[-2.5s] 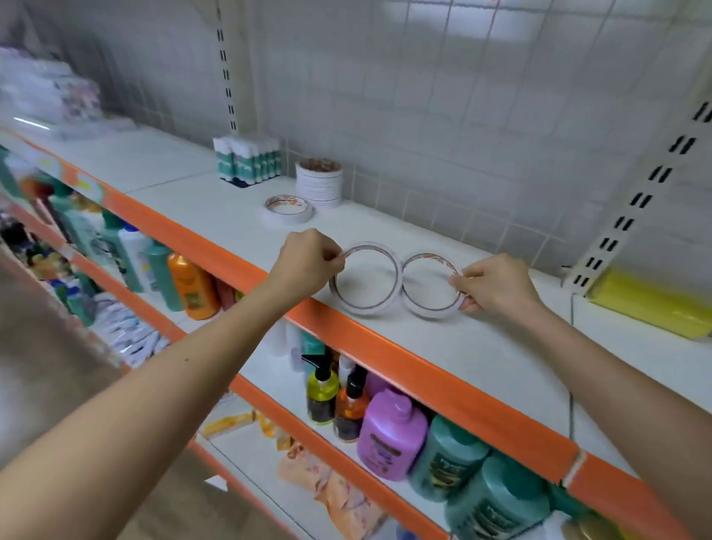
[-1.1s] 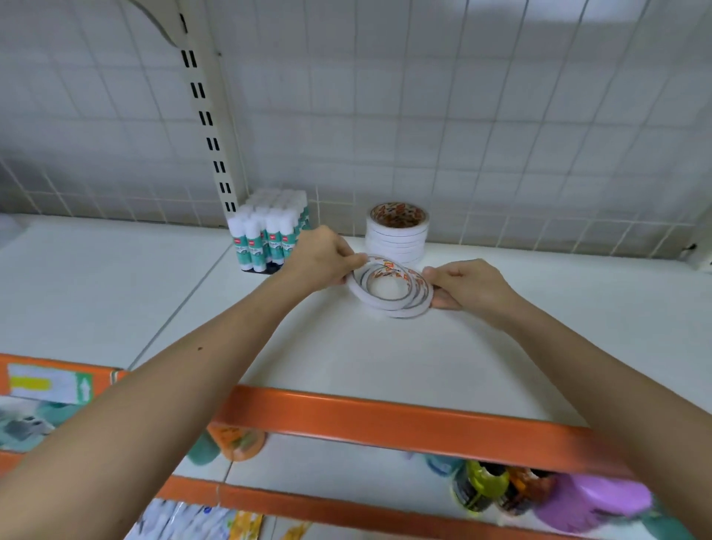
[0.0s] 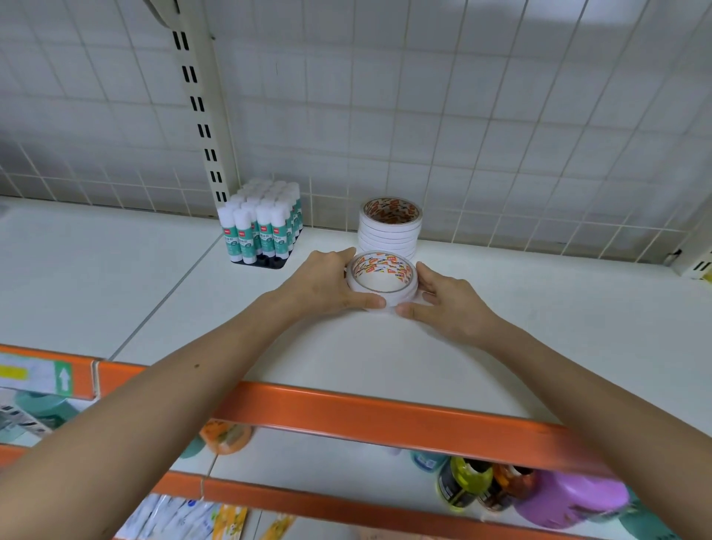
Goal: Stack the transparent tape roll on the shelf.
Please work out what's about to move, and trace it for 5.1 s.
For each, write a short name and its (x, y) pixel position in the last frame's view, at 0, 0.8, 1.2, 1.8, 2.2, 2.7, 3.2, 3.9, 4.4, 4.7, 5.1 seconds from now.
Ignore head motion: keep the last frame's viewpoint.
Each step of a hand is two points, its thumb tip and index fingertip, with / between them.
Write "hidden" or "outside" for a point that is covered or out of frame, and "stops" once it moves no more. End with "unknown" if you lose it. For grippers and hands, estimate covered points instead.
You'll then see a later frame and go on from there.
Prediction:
thin white tape roll: (382, 275) (378, 272) (379, 272) (414, 282) (414, 282) hidden hidden hidden hidden hidden hidden
thin white tape roll: (383, 285) (378, 282) (379, 282) (416, 291) (416, 291) hidden hidden hidden hidden hidden hidden
left hand: (386, 298)/(363, 263) (384, 301)/(360, 271) (389, 300)/(361, 269) (428, 293)/(401, 240) (698, 342)/(672, 276) outside outside outside outside outside outside
right hand: (392, 306)/(397, 275) (386, 300)/(402, 282) (385, 300)/(405, 281) (453, 307)/(461, 267) outside outside outside outside outside outside outside

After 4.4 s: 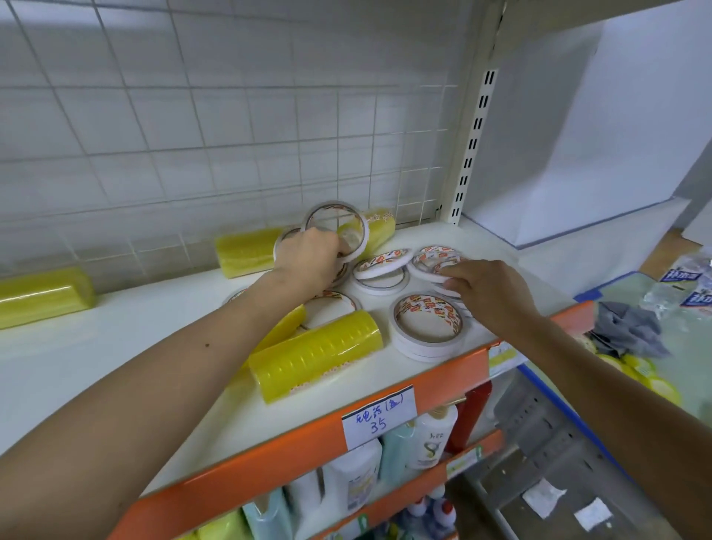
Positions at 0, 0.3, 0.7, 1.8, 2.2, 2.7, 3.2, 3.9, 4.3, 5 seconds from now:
thin white tape roll: (335, 232) (281, 220) outside hidden hidden hidden hidden hidden outside outside
thin white tape roll: (437, 263) (378, 243) outside hidden hidden hidden hidden hidden hidden hidden
left hand: (335, 254)/(345, 253) (285, 243)/(305, 226) outside unknown
right hand: (447, 276)/(435, 268) (388, 256)/(382, 245) (28, 350)/(31, 328) outside unknown

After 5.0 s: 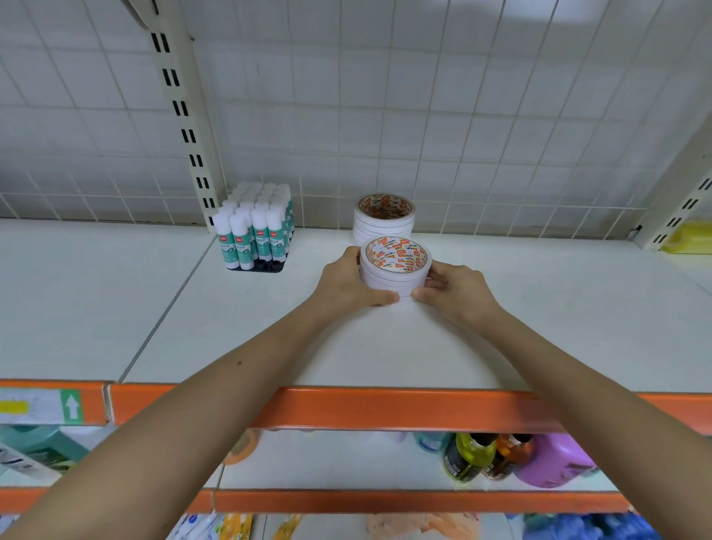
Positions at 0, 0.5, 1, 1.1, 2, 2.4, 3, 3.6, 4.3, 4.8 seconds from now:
thin white tape roll: hidden hidden hidden hidden hidden outside outside outside outside (530, 319)
thin white tape roll: hidden hidden hidden hidden outside outside outside outside outside (605, 272)
left hand: (397, 296)/(370, 254) (416, 321)/(384, 282) outside/(709, 324) outside outside outside outside outside outside (518, 301)/(517, 322)
right hand: (414, 292)/(409, 268) (448, 320)/(445, 280) outside outside outside outside outside outside outside (617, 286)/(594, 280)

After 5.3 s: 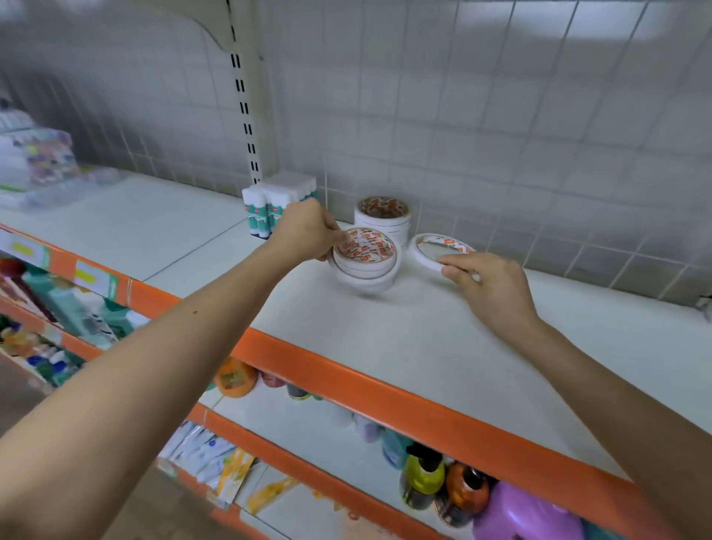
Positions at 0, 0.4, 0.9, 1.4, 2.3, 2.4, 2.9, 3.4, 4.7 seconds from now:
thin white tape roll: (366, 261) (371, 249) (361, 247) (365, 248) (367, 248) (367, 248) (367, 248) (359, 246) hidden
thin white tape roll: (443, 253) (395, 235) (364, 237) (368, 240) (369, 239) (369, 239) (370, 240) (362, 236) hidden
left hand: (340, 234)/(338, 246) (355, 224)/(342, 238) (352, 258)/(362, 234) (354, 262)/(364, 229) (359, 263)/(365, 229) (359, 266)/(366, 229) (361, 263)/(366, 232) (348, 257)/(353, 215) outside
right hand: (445, 267)/(437, 261) (388, 248)/(388, 245) (359, 259)/(388, 212) (364, 260)/(386, 223) (366, 266)/(380, 237) (367, 267)/(373, 235) (370, 265)/(371, 233) (360, 261)/(366, 239) outside

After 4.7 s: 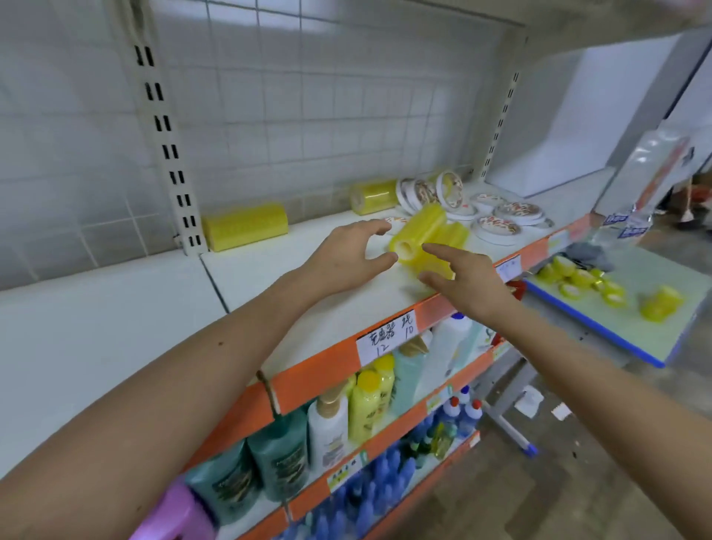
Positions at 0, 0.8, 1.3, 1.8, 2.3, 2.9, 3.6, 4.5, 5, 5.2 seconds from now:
thin white tape roll: (497, 227) (516, 218) (529, 210) (495, 186) (330, 241) outside outside hidden outside outside
thin white tape roll: (518, 210) (536, 198) (549, 188) (517, 176) (384, 212) outside outside outside outside outside
left hand: (396, 253)/(391, 223) (509, 238)/(504, 227) (505, 228)/(504, 226) (467, 213)/(464, 205) (310, 274)/(300, 263) outside outside unknown
right hand: (419, 270)/(419, 239) (527, 218)/(520, 205) (533, 206)/(525, 201) (496, 194)/(487, 192) (368, 227)/(358, 224) outside outside outside outside outside

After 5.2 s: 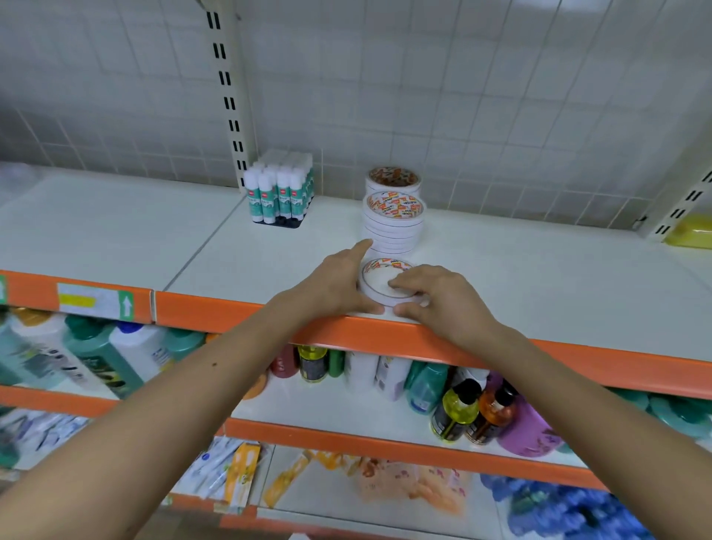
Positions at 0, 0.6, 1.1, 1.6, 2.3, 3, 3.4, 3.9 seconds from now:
left hand: (383, 310)/(371, 236) (395, 309)/(376, 240) (383, 210)/(376, 197) (391, 178)/(369, 152) (407, 190)/(380, 180) (397, 172)/(378, 167) (395, 177)/(377, 153) (400, 228)/(386, 178)
right hand: (391, 305)/(386, 275) (402, 305)/(422, 271) (423, 220)/(431, 197) (421, 190)/(440, 188) (406, 188)/(412, 188) (414, 187)/(409, 188) (418, 187)/(424, 193) (403, 211)/(398, 202)

